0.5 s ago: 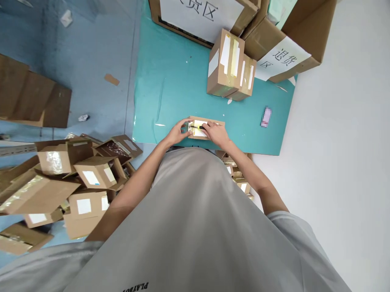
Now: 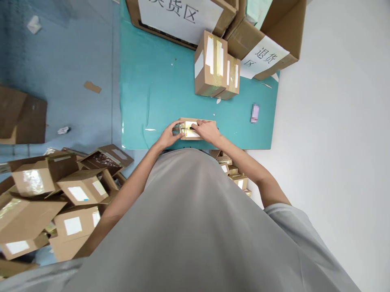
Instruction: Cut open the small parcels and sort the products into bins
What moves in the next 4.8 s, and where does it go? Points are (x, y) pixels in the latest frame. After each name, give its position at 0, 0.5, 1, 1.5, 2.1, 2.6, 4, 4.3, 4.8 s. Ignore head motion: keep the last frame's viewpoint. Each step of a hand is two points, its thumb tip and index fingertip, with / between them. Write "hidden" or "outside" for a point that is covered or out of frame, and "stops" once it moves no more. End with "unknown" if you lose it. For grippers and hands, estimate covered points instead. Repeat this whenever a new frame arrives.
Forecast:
small taped cardboard parcel: (197, 129) (194, 128) (200, 130) (203, 132) (195, 130) (209, 124) stops
yellow and black utility knife: (195, 128) (208, 126) (226, 130) (231, 134) (221, 133) (225, 119) (202, 134) (203, 136) (211, 140)
left hand: (185, 134)/(184, 122) (184, 132)/(182, 122) (186, 133)/(184, 123) (191, 132)/(186, 124) (174, 130)/(169, 122) unknown
right hand: (194, 129)/(194, 127) (203, 126)/(201, 127) (224, 130)/(220, 131) (232, 134)/(227, 135) (214, 128)/(218, 133) (218, 121)/(223, 122) (206, 139)/(203, 129) (207, 144)/(204, 135) (210, 143)/(212, 129)

